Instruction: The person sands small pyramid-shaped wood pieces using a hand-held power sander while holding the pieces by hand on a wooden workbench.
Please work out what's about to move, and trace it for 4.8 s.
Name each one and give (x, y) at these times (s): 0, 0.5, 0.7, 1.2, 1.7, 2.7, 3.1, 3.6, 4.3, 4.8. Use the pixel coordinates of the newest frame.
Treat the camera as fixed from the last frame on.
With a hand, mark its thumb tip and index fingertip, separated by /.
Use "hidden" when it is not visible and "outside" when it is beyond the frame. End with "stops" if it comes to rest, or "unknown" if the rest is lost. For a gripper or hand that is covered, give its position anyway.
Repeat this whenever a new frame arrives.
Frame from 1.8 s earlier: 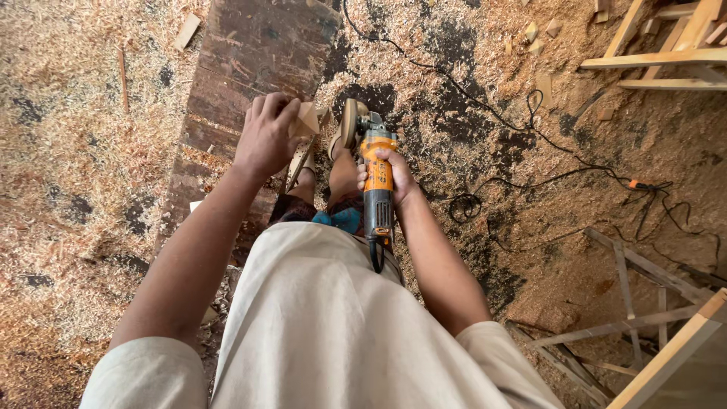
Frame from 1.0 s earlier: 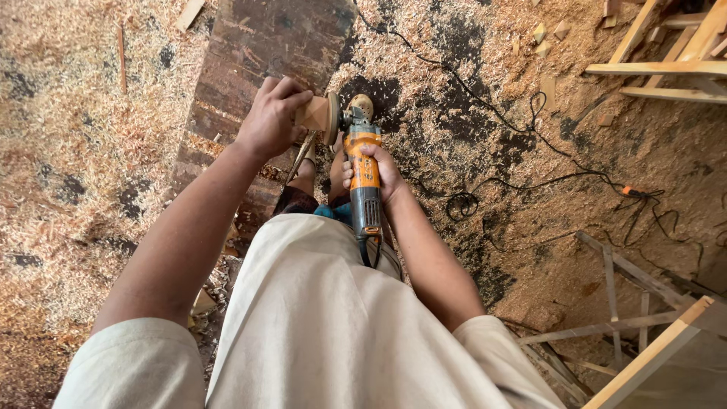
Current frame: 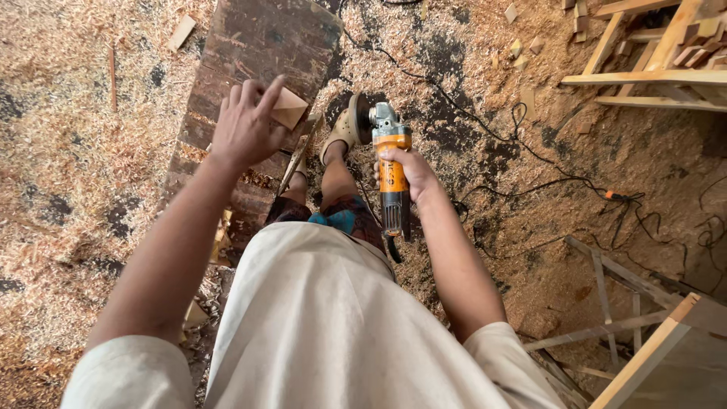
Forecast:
orange and grey power sander: (391, 166) (361, 158) (352, 154) (346, 150) (346, 150) (346, 154) (355, 152) (353, 154) (363, 150) (387, 156)
left hand: (280, 126)/(277, 80) (285, 130)/(276, 87) (284, 129)/(277, 89) (285, 129)/(276, 91) (285, 131)/(277, 93) (286, 132)/(278, 93) (286, 132)/(280, 94) (285, 130)/(280, 92) (286, 133)/(279, 95) (271, 118)/(288, 84)
right hand: (383, 157)/(378, 152) (347, 163)/(348, 154) (336, 159)/(337, 151) (329, 155)/(334, 150) (331, 155)/(334, 148) (329, 157)/(334, 152) (337, 154)/(342, 149) (336, 158)/(340, 153) (345, 153)/(352, 145) (369, 160)/(374, 153)

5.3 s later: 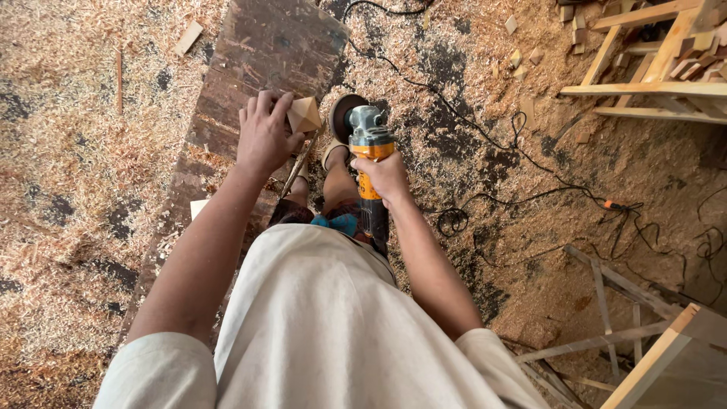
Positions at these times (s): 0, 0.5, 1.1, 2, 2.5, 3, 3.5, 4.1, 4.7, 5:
orange and grey power sander: (371, 159) (354, 158) (361, 153) (384, 158) (364, 154) (355, 153) (375, 153) (361, 151) (355, 153) (378, 148)
left hand: (299, 140)/(286, 95) (298, 140)/(293, 105) (305, 133)/(301, 108) (286, 135)/(296, 89) (300, 134)/(290, 94) (301, 134)/(291, 97) stops
right hand: (355, 164)/(358, 157) (339, 165)/(343, 158) (347, 160)/(351, 152) (368, 160)/(372, 152) (349, 160)/(352, 151) (340, 158)/(343, 152) (357, 155)/(361, 149) (345, 155)/(349, 147) (340, 158)/(343, 154) (359, 151)/(366, 143)

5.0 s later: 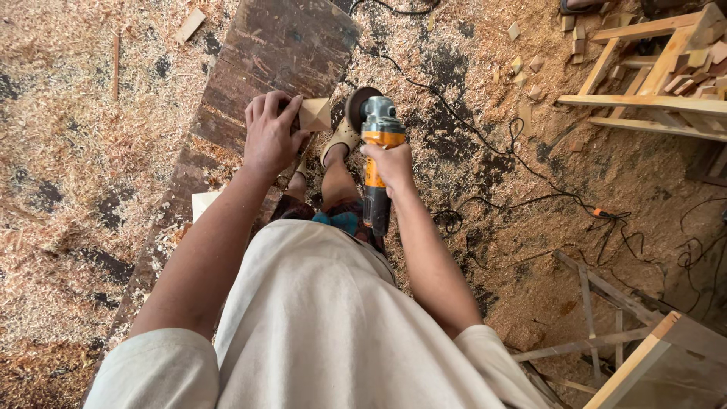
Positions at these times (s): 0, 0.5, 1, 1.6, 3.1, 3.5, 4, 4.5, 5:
orange and grey power sander: (382, 150) (374, 155) (386, 159) (390, 157) (362, 152) (391, 155) (387, 153) (365, 150) (359, 154)
left hand: (307, 137)/(298, 98) (306, 135)/(297, 96) (307, 133)/(298, 95) (290, 126)/(300, 88) (306, 131)/(299, 94) (310, 137)/(289, 99) (296, 105)/(311, 80) (302, 132)/(292, 93) (301, 133)/(294, 96)
right hand: (363, 152)/(369, 144) (358, 160)/(362, 152) (368, 160)/(373, 154) (373, 159)/(377, 151) (345, 153)/(349, 148) (373, 156)/(378, 150) (371, 155)/(376, 148) (348, 155)/(351, 148) (343, 158)/(347, 153)

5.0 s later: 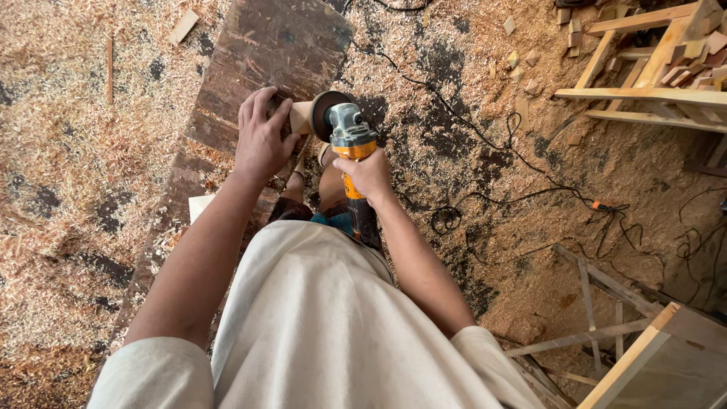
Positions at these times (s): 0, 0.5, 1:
orange and grey power sander: (354, 159) (389, 163) (374, 157)
right hand: (339, 164)/(343, 159) (373, 164)/(379, 159) (358, 161)/(361, 153)

